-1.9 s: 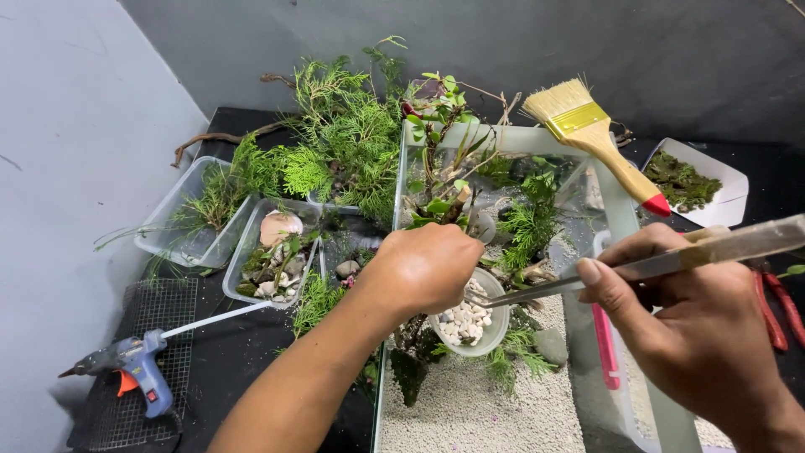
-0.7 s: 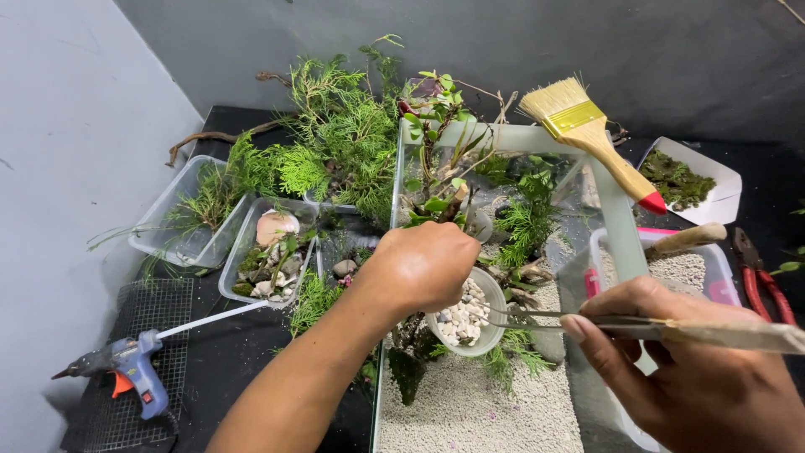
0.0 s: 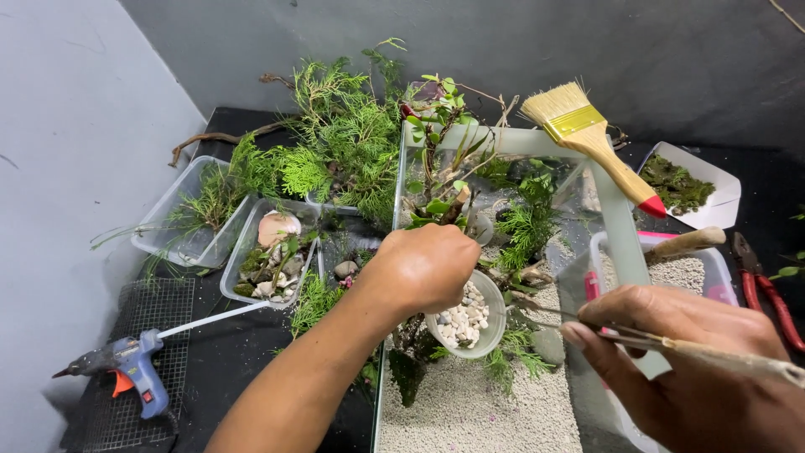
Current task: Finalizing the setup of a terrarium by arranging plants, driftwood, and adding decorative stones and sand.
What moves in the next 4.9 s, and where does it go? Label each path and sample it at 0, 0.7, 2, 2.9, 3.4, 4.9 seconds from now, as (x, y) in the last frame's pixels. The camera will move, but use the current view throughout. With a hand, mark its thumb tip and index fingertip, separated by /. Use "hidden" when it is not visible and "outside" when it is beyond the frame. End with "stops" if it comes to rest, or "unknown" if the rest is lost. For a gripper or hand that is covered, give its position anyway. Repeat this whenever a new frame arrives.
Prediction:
long metal tweezers: (648, 340) (612, 360) (578, 278) (545, 265) (575, 252) (508, 198)
right hand: (573, 329)/(582, 324) (553, 359)/(568, 346) (548, 307)/(560, 299) (523, 294)/(556, 300) (548, 284)/(558, 278) (506, 205)/(520, 207)

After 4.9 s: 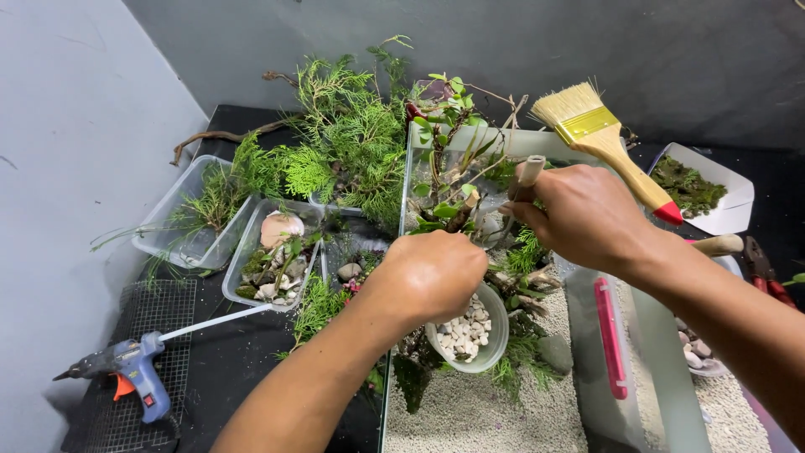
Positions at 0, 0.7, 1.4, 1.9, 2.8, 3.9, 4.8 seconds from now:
long metal tweezers: (518, 201) (661, 286) (647, 288) (636, 282) (665, 234) (541, 175) (665, 289)
left hand: (449, 282)/(459, 293) (438, 271)/(450, 294) (436, 271)/(450, 295) (435, 270)/(450, 291) (436, 272)/(449, 292) (451, 284)/(457, 290) (438, 268)/(458, 290)
right hand: (516, 208)/(530, 210) (662, 266)/(670, 267) (594, 306)/(604, 299) (589, 293)/(598, 300) (687, 205)/(674, 239) (524, 178)/(537, 189) (642, 286)/(645, 286)

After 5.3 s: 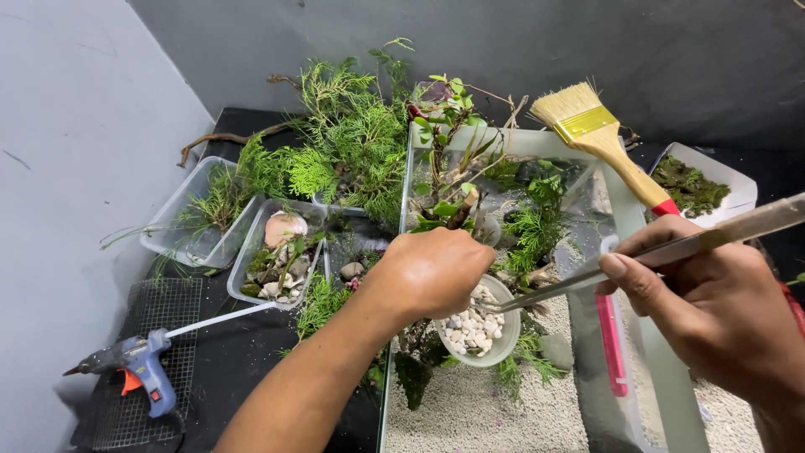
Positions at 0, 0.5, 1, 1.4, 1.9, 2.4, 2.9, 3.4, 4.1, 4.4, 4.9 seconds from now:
long metal tweezers: (642, 262) (664, 227) (542, 178) (531, 180) (537, 179) (538, 180) (674, 182) (653, 278) (647, 286) (648, 285) (661, 276)
right hand: (610, 261)/(611, 273) (695, 199)/(694, 208) (529, 185)/(544, 192) (523, 190)/(536, 193) (527, 188)/(540, 193) (526, 191)/(539, 193) (617, 187)/(626, 206) (613, 279)/(617, 291) (596, 294)/(606, 292) (594, 290)/(603, 292) (669, 257)/(665, 268)

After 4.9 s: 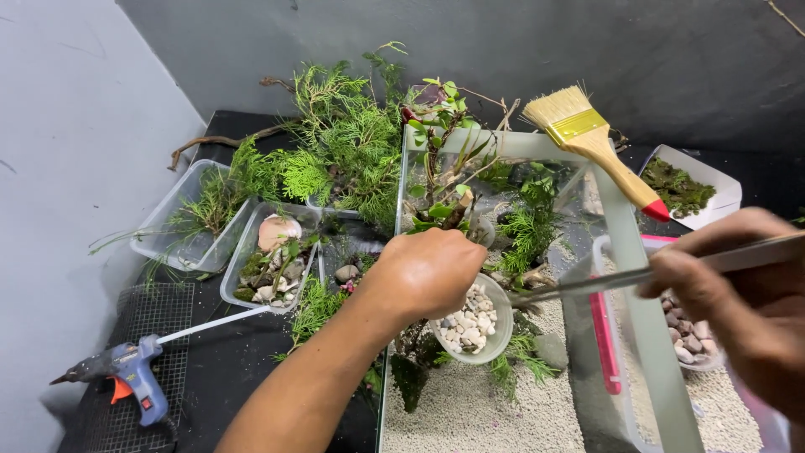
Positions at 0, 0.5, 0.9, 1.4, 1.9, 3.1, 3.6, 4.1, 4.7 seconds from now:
long metal tweezers: (654, 274) (596, 177) (517, 202) (517, 204) (543, 195) (645, 284) (645, 292) (646, 296) (635, 302)
left hand: (430, 267)/(450, 288) (434, 272)/(451, 290) (446, 276)/(458, 283) (445, 277)/(460, 280) (440, 273)/(460, 279) (433, 266)/(454, 289) stops
right hand: (661, 256)/(657, 266) (567, 190)/(571, 196) (509, 212)/(516, 211) (511, 217)/(518, 211) (525, 206)/(536, 208) (603, 288)/(606, 298) (591, 302)/(600, 305) (593, 305)/(602, 308) (583, 318)/(595, 313)

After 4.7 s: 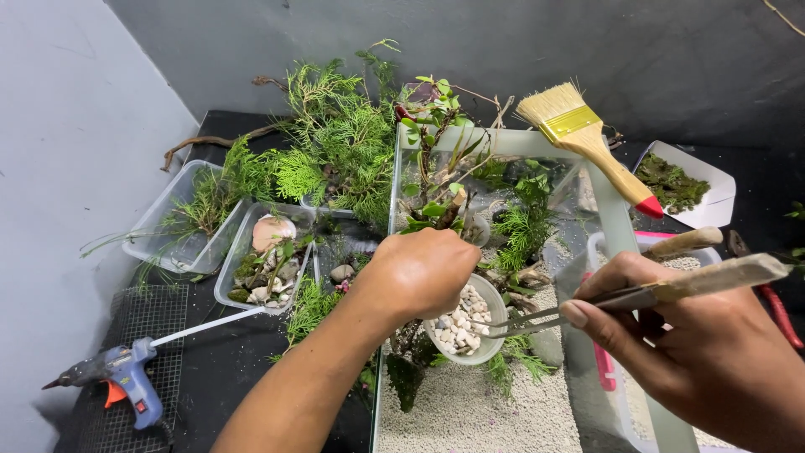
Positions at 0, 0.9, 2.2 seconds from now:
long metal tweezers: (629, 299) (639, 190) (549, 192)
small white pebble: (483, 330) (497, 237) hidden
right hand: (578, 315)/(589, 311) (600, 195)/(605, 200) (527, 199)/(540, 198)

